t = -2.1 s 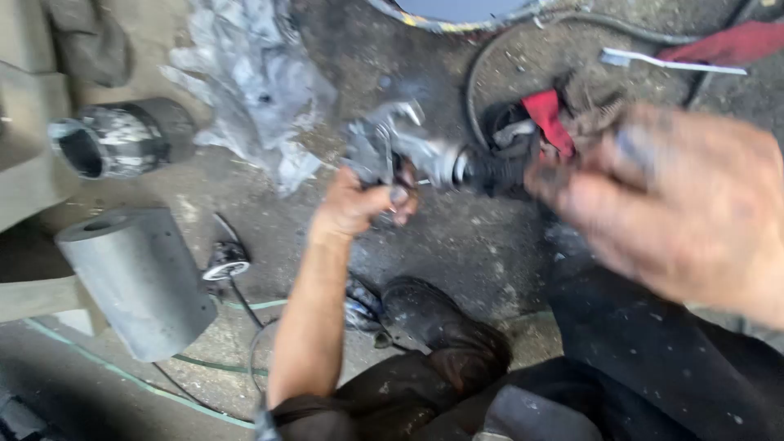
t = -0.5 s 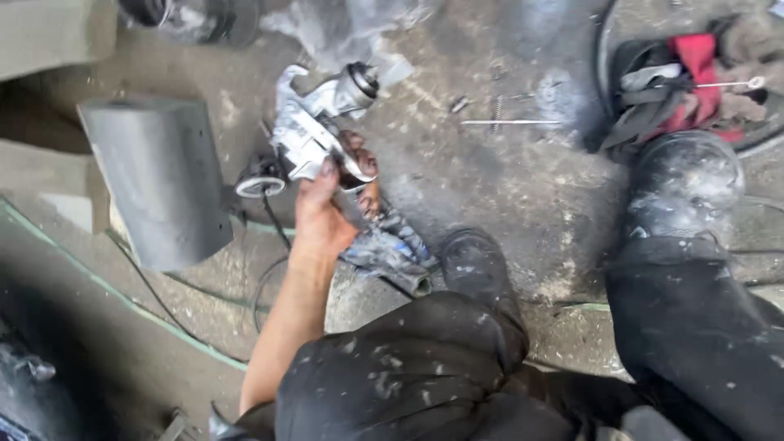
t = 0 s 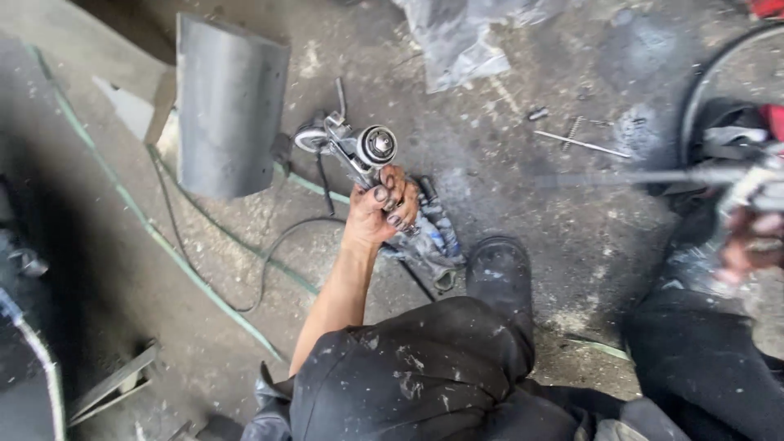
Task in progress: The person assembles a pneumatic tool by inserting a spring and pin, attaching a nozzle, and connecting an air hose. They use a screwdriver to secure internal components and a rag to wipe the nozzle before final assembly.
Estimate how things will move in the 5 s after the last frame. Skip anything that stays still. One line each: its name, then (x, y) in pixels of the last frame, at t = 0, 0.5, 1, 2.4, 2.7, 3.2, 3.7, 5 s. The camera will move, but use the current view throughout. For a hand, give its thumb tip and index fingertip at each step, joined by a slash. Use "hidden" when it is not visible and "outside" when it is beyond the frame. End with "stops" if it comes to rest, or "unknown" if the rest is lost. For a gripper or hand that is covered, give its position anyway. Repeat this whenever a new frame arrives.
silver paint spray gun: (365, 159) (340, 229) (316, 245) (329, 251) (333, 254) (338, 248) (341, 247) (346, 250)
long-nozzle air blow gun: (753, 184) (619, 190) (514, 230) (507, 264) (509, 261) (513, 283) (516, 275) (517, 283)
left hand: (383, 197)/(387, 186) (360, 249)/(359, 228) (351, 259)/(346, 250) (358, 268)/(343, 248) (359, 270)/(349, 249) (356, 267)/(350, 247) (358, 265)/(353, 248) (366, 265)/(362, 244)
right hand: (750, 243)/(719, 215) (620, 243)/(567, 202) (520, 272)/(508, 201) (510, 305)/(506, 247) (511, 304)/(508, 237) (519, 326)/(509, 255) (519, 317)/(517, 245) (528, 324)/(521, 253)

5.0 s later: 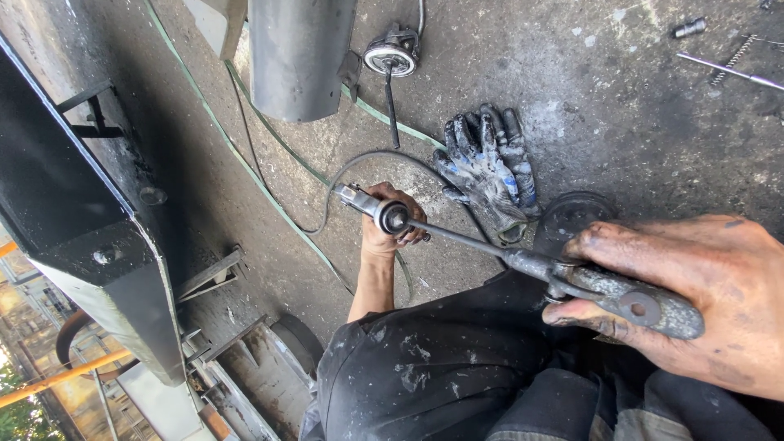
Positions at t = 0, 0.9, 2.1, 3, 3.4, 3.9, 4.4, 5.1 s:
silver paint spray gun: (377, 209) (441, 130) (422, 133) (432, 126) (438, 131) (436, 127) (409, 124) (428, 120)
long-nozzle air blow gun: (573, 279) (618, 202) (628, 186) (608, 196) (600, 202) (598, 202) (697, 240) (658, 223)
left hand: (398, 227)/(395, 204) (430, 150)/(468, 116) (444, 159)/(462, 110) (457, 155)/(478, 104) (464, 162)/(477, 118) (458, 156)/(474, 116) (392, 142)/(426, 115) (410, 143)/(455, 111)
right hand: (579, 325)/(586, 245) (606, 238)/(612, 184) (603, 204)/(617, 181) (612, 197)/(608, 172) (623, 189)/(623, 167) (613, 206)/(610, 177) (691, 273)/(659, 190) (658, 266)/(634, 175)

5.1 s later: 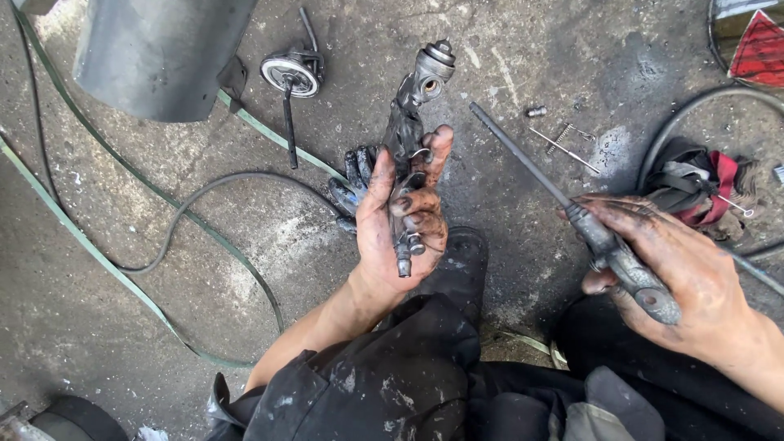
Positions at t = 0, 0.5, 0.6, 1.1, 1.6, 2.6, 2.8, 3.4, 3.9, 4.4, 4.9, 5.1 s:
silver paint spray gun: (405, 137) (408, 140) (414, 137) (409, 154) (401, 147) (396, 133) (367, 146) (370, 177) (376, 176) (384, 149) (380, 151) (378, 147)
long-nozzle air blow gun: (609, 249) (591, 238) (583, 235) (538, 226) (547, 208) (592, 265) (633, 308) (631, 302) (635, 292) (662, 280) (655, 276) (658, 272)
left hand: (382, 158)/(434, 134) (376, 153)/(443, 128) (383, 156)/(440, 133) (389, 172)/(447, 165) (431, 178)/(452, 181) (419, 181)/(442, 161) (360, 185)/(405, 173) (384, 202)/(393, 178) (374, 217)/(416, 177) (408, 189)/(421, 173) (412, 185)/(426, 172) (414, 185)/(429, 149)
right hand: (602, 284)/(598, 209) (581, 268)/(582, 201) (570, 263)/(574, 198) (541, 256)/(536, 194) (563, 222)/(561, 189) (575, 290)/(576, 226) (609, 339)/(598, 266) (624, 343)/(599, 264) (640, 343)/(583, 275) (653, 320)/(610, 261) (630, 305)/(607, 267) (620, 316)/(635, 245)

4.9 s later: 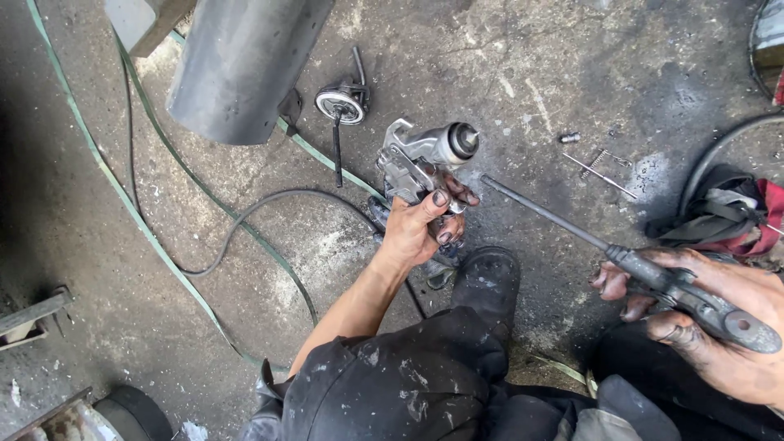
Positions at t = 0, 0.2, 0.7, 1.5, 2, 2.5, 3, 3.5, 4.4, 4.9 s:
silver paint spray gun: (416, 165) (414, 161) (433, 137) (458, 159) (451, 171) (397, 172) (402, 184) (409, 189) (447, 168) (449, 160)
long-nozzle air blow gun: (671, 285) (673, 281) (565, 282) (556, 269) (550, 278) (643, 304) (704, 277) (712, 275) (716, 256) (728, 252)
left hand: (442, 196)/(456, 186) (444, 194)/(459, 166) (465, 177)/(476, 146) (468, 196)/(485, 189) (466, 206)/(480, 197) (400, 198)/(421, 201) (408, 211)/(423, 217) (412, 219)/(427, 222) (418, 169)/(468, 159) (435, 167)/(481, 145)
right hand: (646, 312)/(625, 277) (638, 325)/(648, 253) (576, 295)/(569, 238) (578, 261)/(571, 220) (571, 261)/(564, 233) (646, 334)/(629, 266) (687, 317)/(695, 255) (703, 310)/(711, 249) (724, 299)/(661, 225) (720, 297)/(670, 224)

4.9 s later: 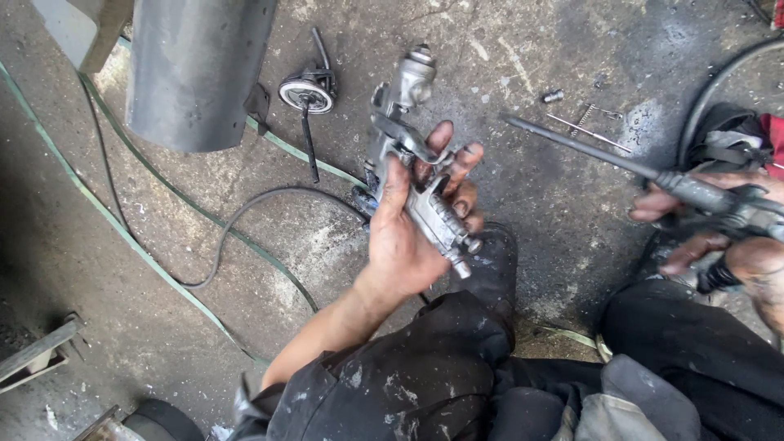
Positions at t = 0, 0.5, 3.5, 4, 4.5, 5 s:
silver paint spray gun: (408, 153) (397, 185) (413, 190) (462, 199) (515, 228) (505, 245)
long-nozzle air blow gun: (729, 206) (747, 211) (722, 231) (769, 170) (674, 172) (662, 179)
left hand: (393, 163)/(440, 130) (402, 213)/(402, 183) (395, 205)/(394, 206) (429, 207)/(446, 208) (427, 230)/(510, 211) (531, 315)/(526, 243)
right hand: (721, 257)/(665, 180) (725, 237)/(676, 209) outside/(768, 284) (721, 225)/(716, 180) (616, 228)/(629, 176) (616, 235)/(609, 181)

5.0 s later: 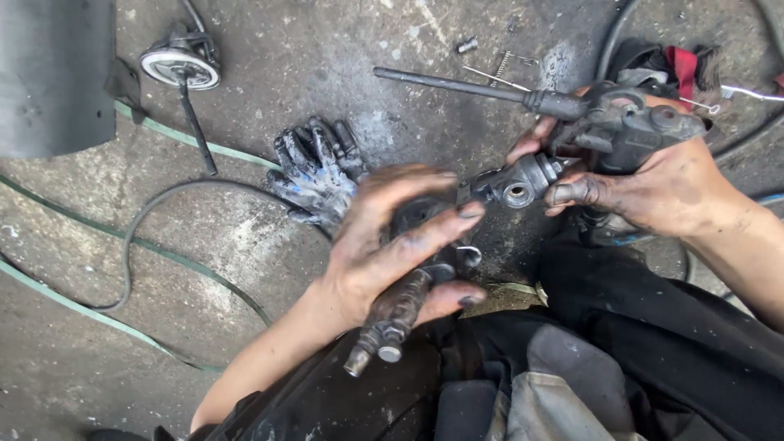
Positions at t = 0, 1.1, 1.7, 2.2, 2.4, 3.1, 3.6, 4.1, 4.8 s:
silver paint spray gun: (447, 220) (482, 240) (493, 256) (484, 223) (473, 223) (463, 209) (382, 170) (380, 111) (364, 104)
long-nozzle air blow gun: (603, 118) (526, 136) (525, 127) (532, 132) (543, 131) (586, 118) (617, 148) (575, 198) (581, 212)
left hand: (485, 294)/(466, 220) (524, 281)/(519, 246) (574, 304)/(532, 235) (545, 296)/(518, 270) (494, 293)/(493, 257) (464, 259)/(455, 202) (341, 148)/(337, 141) (337, 113)/(314, 101) (370, 112)/(327, 121)
right hand: (561, 188)/(548, 127) (529, 192)/(495, 148) (525, 182)/(490, 140) (527, 188)/(495, 148) (536, 195)/(507, 144) (556, 185)/(540, 131) (617, 139)/(566, 161) (571, 236)/(560, 210) (556, 244)/(584, 199)

